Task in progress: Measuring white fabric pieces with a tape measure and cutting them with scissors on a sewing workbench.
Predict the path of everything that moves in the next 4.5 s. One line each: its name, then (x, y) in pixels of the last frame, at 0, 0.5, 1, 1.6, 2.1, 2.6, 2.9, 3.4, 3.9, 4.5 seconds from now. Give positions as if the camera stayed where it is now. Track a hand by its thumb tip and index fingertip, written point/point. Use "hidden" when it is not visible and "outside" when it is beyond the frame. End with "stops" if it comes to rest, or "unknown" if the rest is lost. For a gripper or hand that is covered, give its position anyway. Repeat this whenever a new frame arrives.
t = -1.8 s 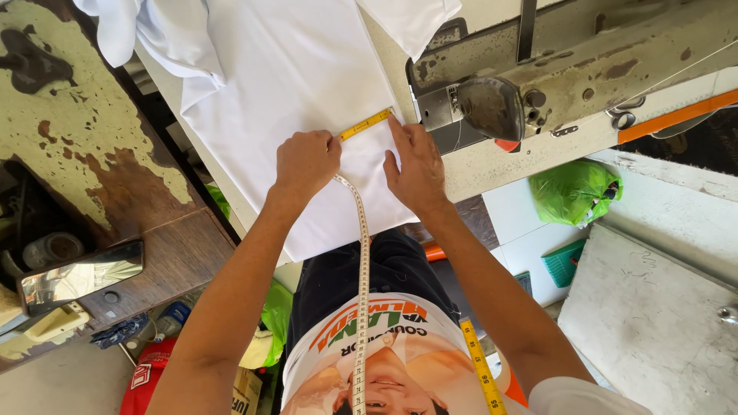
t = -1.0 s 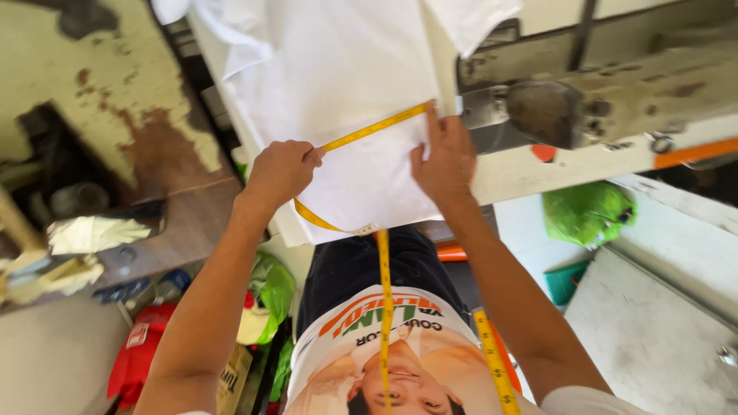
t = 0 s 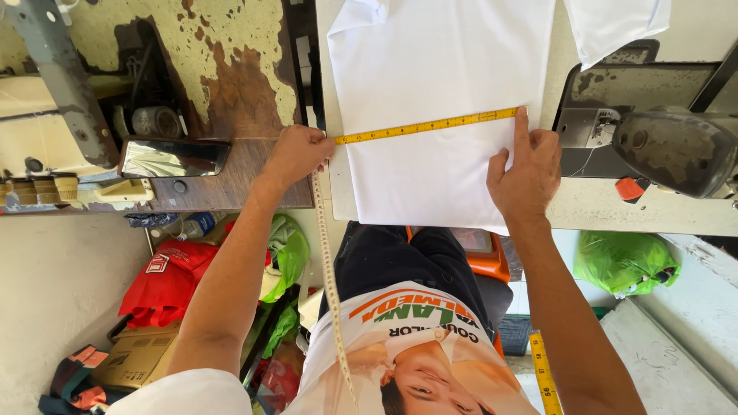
yellow and white tape measure: (317, 190) (324, 189) (319, 189) (319, 188) (327, 189) (431, 197) (410, 277) stops
white collared shirt body: (438, 86) (438, 86) (438, 86) (438, 86) (438, 86) (407, 78) (400, 108) (414, 103) stops
left hand: (330, 148)/(329, 161) (332, 146)/(328, 159) (342, 147)/(325, 163) (338, 149)/(329, 160) (333, 150)/(317, 151) (420, 169)/(414, 130) (416, 187)/(415, 159) outside outside outside
right hand: (507, 152)/(524, 112) (507, 152)/(525, 112) (506, 154)/(523, 114) (509, 165)/(528, 130) (500, 153)/(516, 115) (488, 212)/(500, 182) (463, 182)/(464, 151) (470, 174)/(471, 151) (466, 160)/(462, 138) (469, 155)/(467, 136)

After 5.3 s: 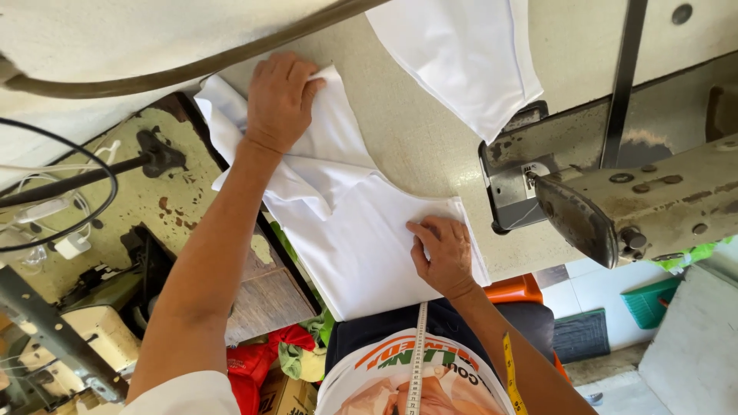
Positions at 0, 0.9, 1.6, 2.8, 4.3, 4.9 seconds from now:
white collared shirt body: (352, 219) (337, 211) (336, 211) (341, 206) (327, 197) (332, 204)
white fabric sleeve piece: (465, 55) (465, 55) (465, 55) (443, 70) (421, 101) (423, 102)
left hand: (316, 75)/(308, 66) (304, 100)/(303, 88) (307, 80)/(302, 82) (313, 76)/(305, 69) (312, 65)/(311, 64) (319, 69)/(329, 66)
right hand: (418, 238)/(409, 224) (417, 236)/(407, 223) (412, 232)/(407, 219) (394, 135)/(400, 95) (353, 99)/(332, 71) (348, 100)/(329, 72)

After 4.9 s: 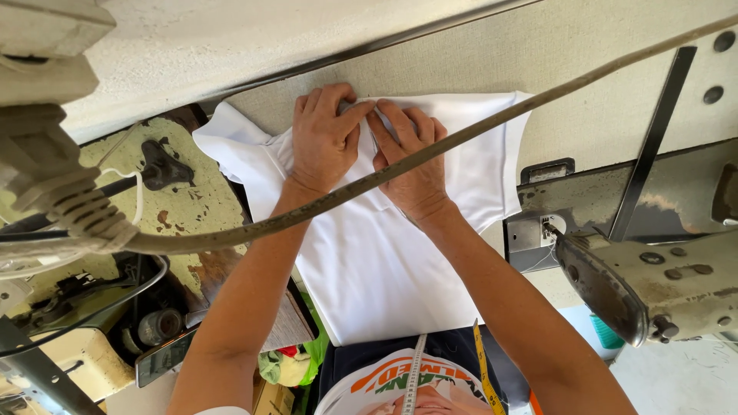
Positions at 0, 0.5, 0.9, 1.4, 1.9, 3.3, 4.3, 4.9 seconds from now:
white collared shirt body: (357, 248) (349, 252) (348, 260) (358, 280) (357, 271) (363, 285) (380, 317) (378, 292)
white fabric sleeve piece: (461, 156) (452, 159) (455, 160) (456, 162) (451, 156) (439, 166) (431, 171) (424, 168)
left hand: (358, 110)/(368, 108) (350, 113)/(366, 104) (351, 113)/(368, 107) (373, 141)/(383, 135) (372, 139)/(381, 133) (380, 169)/(393, 169) (410, 219)/(412, 213) (424, 243)/(442, 235)
right hand: (382, 142)/(368, 114) (372, 155)/(381, 145) (378, 155)/(373, 157) (378, 163)/(380, 156) (381, 183)/(397, 171) (393, 211)/(397, 206) (420, 239)/(427, 228) (441, 239)/(438, 239)

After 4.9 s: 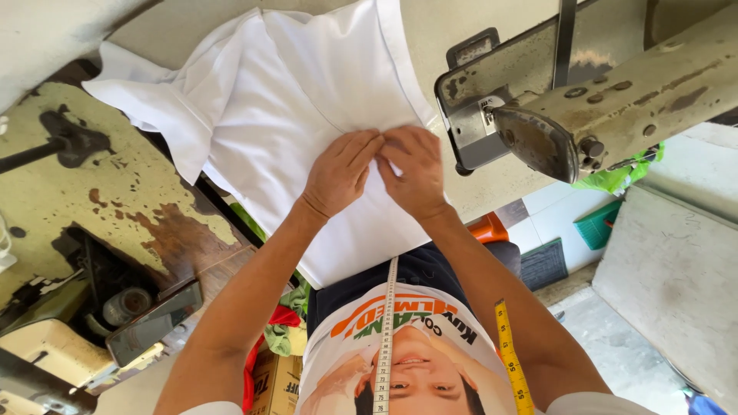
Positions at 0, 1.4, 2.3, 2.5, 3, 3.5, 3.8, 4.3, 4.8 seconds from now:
white collared shirt body: (288, 167) (309, 160) (339, 151) (340, 149) (324, 155) (330, 170) (330, 170) (323, 181) (329, 153)
white fabric sleeve piece: (346, 69) (340, 76) (353, 72) (355, 73) (349, 72) (363, 60) (380, 44) (403, 19) (478, 28)
left hand: (368, 153)/(382, 138) (381, 168)/(402, 143) (383, 169)/(411, 144) (382, 168)/(410, 144) (383, 168)/(409, 144) (414, 146)/(428, 118) (376, 135)/(366, 98) (308, 101)/(267, 61) (278, 36)/outside
right hand: (386, 147)/(382, 146) (410, 113)/(411, 84) (425, 145)/(432, 147) (492, 152)/(502, 148) (529, 162)/(544, 153) (535, 161)/(555, 144) (493, 189)/(502, 179) (408, 44)/outside (385, 206)/(388, 180)

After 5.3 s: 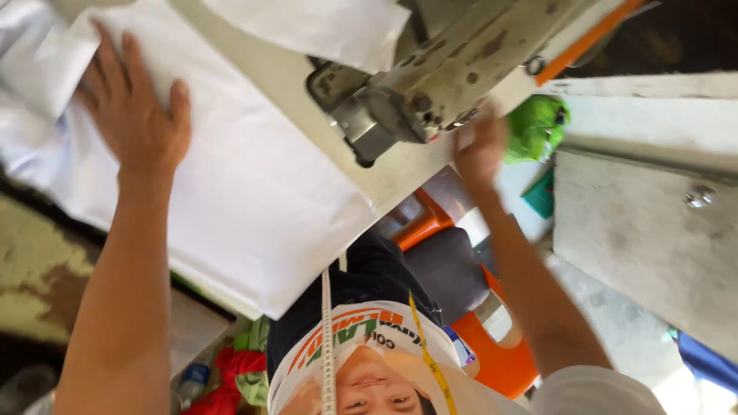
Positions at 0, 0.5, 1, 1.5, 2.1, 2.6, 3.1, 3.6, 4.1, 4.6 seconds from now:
white collared shirt body: (219, 173) (206, 184) (221, 185) stops
metal tailor's scissors: (532, 66) (512, 57) (498, 87) (415, 246) (415, 244) (419, 246) (405, 228) stops
left hand: (183, 79)/(127, 33) (304, 173)/(271, 145) (369, 202)/(339, 176) (354, 201)/(335, 173) (355, 201)/(338, 175) (356, 201)/(340, 175) (357, 202)/(338, 176) (365, 201)/(336, 174) stops
right hand: (459, 130)/(481, 108) (534, 75)/(529, 58) (519, 119)/(515, 110) (434, 272)/(434, 277) (439, 265)/(429, 274) (443, 265)/(430, 274) (429, 242)/(412, 260) (423, 248)/(414, 260) (413, 253)/(420, 259) (427, 235)/(413, 254)

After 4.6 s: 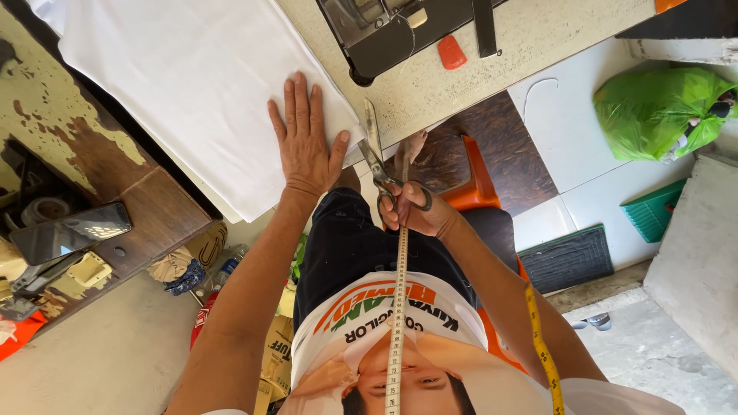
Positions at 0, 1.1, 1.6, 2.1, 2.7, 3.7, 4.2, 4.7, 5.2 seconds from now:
metal tailor's scissors: (379, 173) (383, 174) (396, 176) (408, 193) (393, 189) (381, 167) (383, 163) (387, 165) (414, 188)
right hand: (407, 187)/(391, 207) (395, 199)/(397, 215) (407, 211)/(422, 222) (421, 223)/(424, 233) (406, 221)/(411, 229) (396, 190)/(391, 204) (398, 186)/(393, 202) (394, 198)/(406, 210) (415, 232)/(433, 235)

